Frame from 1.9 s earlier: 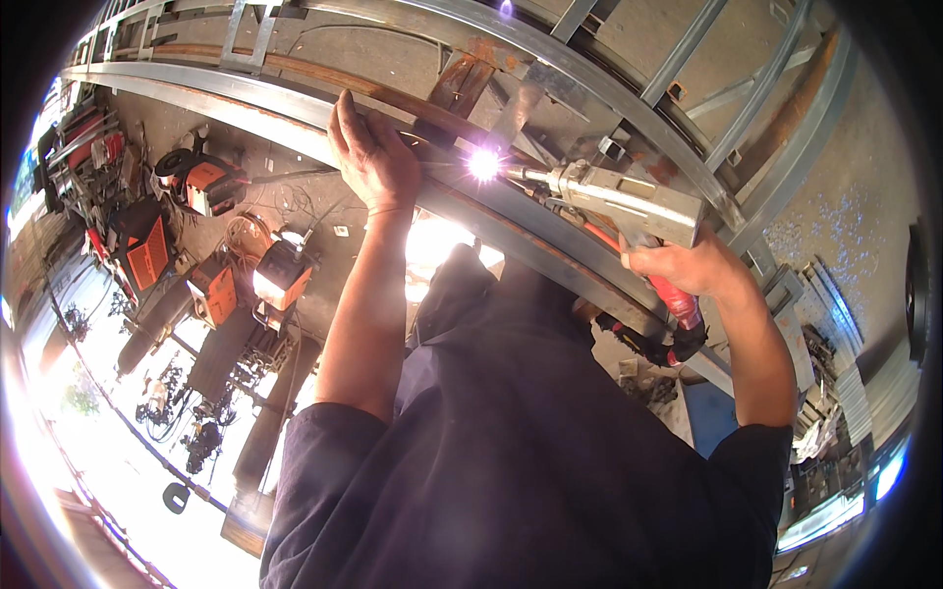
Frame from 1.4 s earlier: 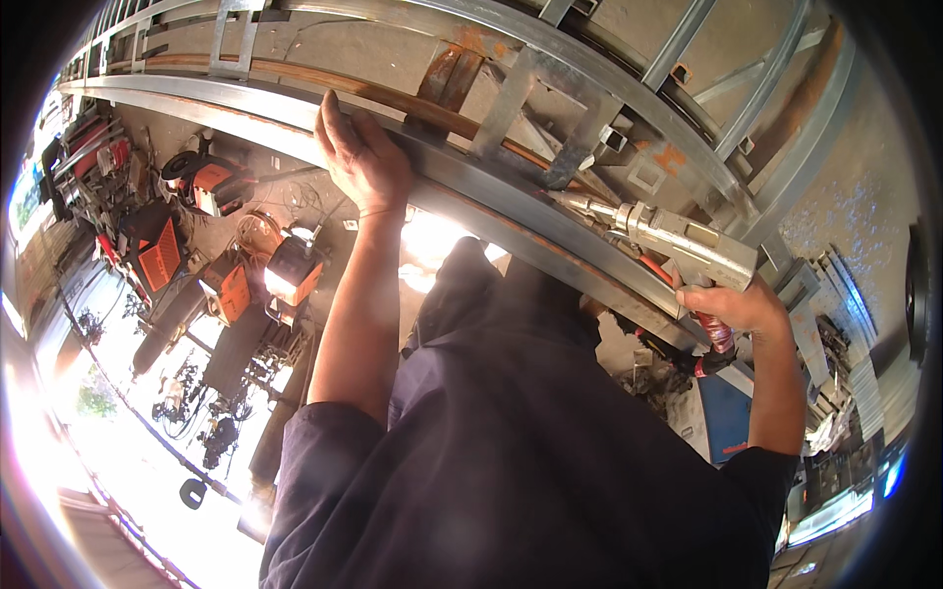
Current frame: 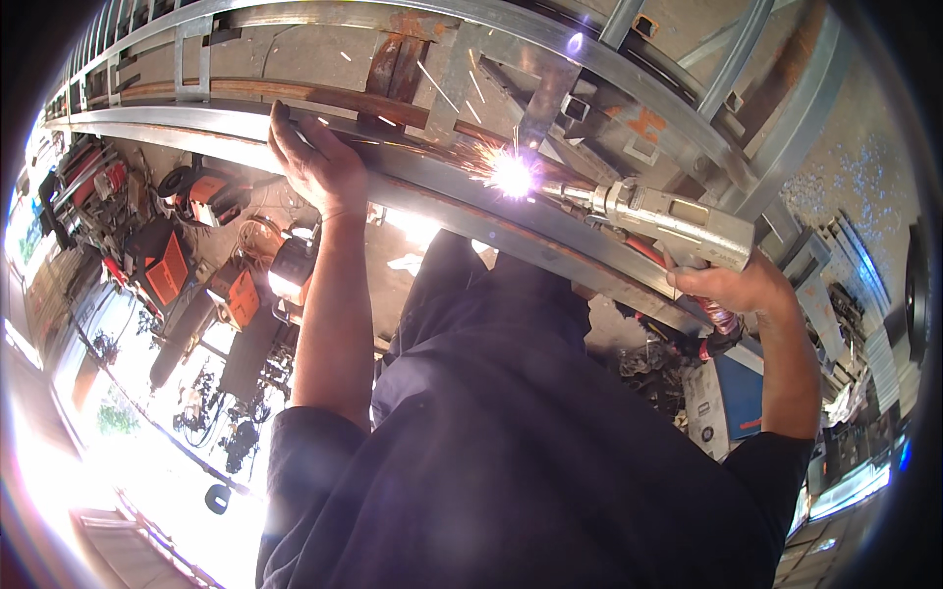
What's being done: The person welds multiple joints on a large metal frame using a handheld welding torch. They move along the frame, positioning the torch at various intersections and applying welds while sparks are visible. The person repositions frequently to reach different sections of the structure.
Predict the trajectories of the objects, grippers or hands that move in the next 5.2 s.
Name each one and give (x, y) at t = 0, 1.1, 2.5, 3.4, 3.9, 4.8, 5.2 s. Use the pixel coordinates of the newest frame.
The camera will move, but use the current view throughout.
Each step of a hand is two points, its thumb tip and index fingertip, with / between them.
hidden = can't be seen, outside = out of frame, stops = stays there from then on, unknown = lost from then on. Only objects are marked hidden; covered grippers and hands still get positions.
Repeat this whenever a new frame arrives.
handheld welding torch: (678, 228) (678, 464) (672, 405) (697, 420) (732, 522) (761, 327) (745, 290)
black torch cable with red tape: (670, 336) (588, 397) (632, 404) (626, 392) (606, 397) (544, 437) (548, 427)
left hand: (306, 116)/(278, 105) (670, 266)/(669, 225) (661, 239)/(651, 198) (577, 252)/(570, 173) (581, 248)/(569, 174) (603, 254)/(585, 194) (601, 256)/(586, 205)
right hand: (672, 281)/(664, 231) (646, 442)/(661, 438) (648, 406)/(684, 391) (666, 424)/(681, 400) (716, 500)/(734, 467) (729, 362)/(745, 339) (718, 330)/(732, 308)

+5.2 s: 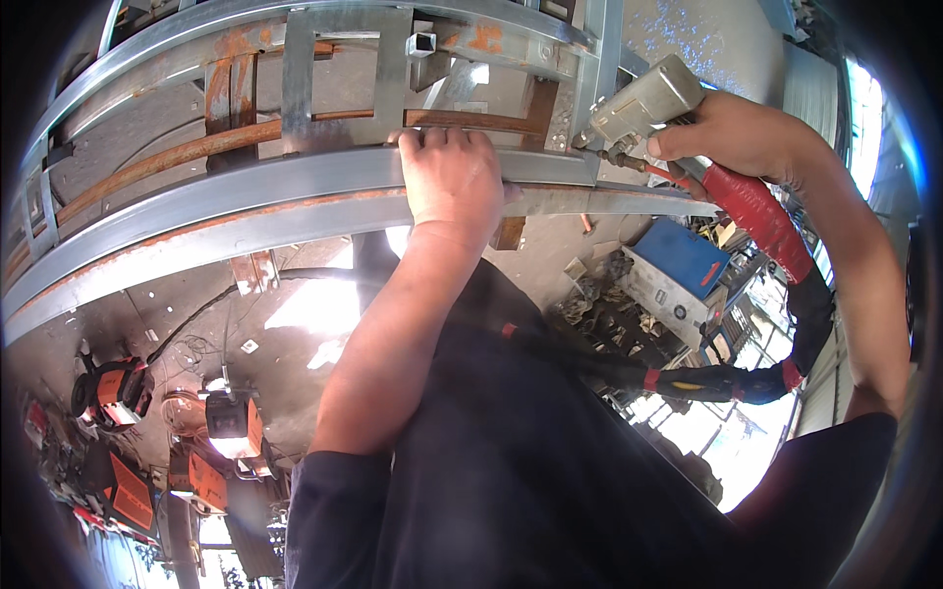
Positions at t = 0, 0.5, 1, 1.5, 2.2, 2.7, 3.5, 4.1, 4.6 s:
handheld welding torch: (653, 109) (635, 97) (621, 91) (627, 87) (636, 89) (642, 89) (771, 109) (817, 250) (663, 224)
black torch cable with red tape: (582, 361) (582, 349) (581, 342) (585, 346) (584, 346) (587, 346) (604, 329) (620, 335) (591, 336)
thin flat metal strip: (393, 138) (400, 146) (401, 148) (405, 148) (405, 147) (404, 148) hidden hidden (488, 291)
left hand: (506, 188)/(465, 150) (509, 195)/(471, 155) (505, 196)/(471, 156) (504, 193)/(473, 154) (507, 196)/(473, 154) (504, 194)/(470, 150) (510, 197)/(487, 146) (531, 314)/(521, 300) (513, 336)/(508, 328)
right hand: (659, 149)/(651, 137) (646, 137)/(647, 138) (637, 128)/(641, 131) (640, 131)/(639, 126) (650, 130)/(655, 132) (659, 135)/(664, 138) (770, 181)/(762, 176) (801, 278)/(777, 248) (651, 254)/(647, 235)

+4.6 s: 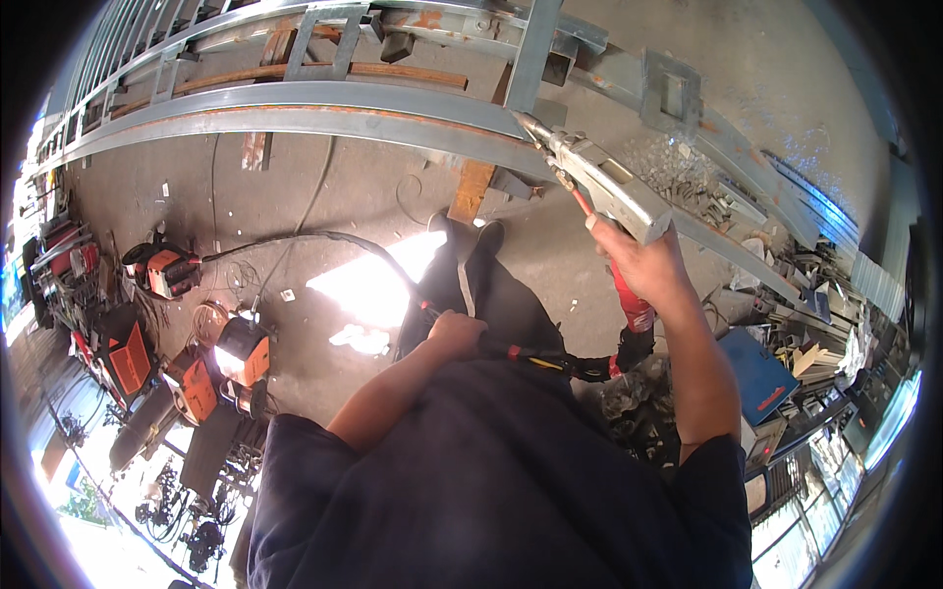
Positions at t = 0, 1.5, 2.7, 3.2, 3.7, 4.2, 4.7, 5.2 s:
handheld welding torch: (611, 188) (598, 192) (592, 204) (590, 210) (595, 218) (595, 224) (596, 230) (597, 234)
black torch cable with red tape: (538, 358) (513, 360) (511, 363) (510, 366) stops
thin flat metal strip: (466, 289) (451, 286) stops
right hand: (588, 221)/(595, 208) (572, 224)/(583, 213) (566, 236)/(586, 198) (568, 239)/(582, 205) (571, 246)/(583, 218) (570, 256)/(581, 225) (572, 261)/(584, 229) (572, 264)/(584, 234)

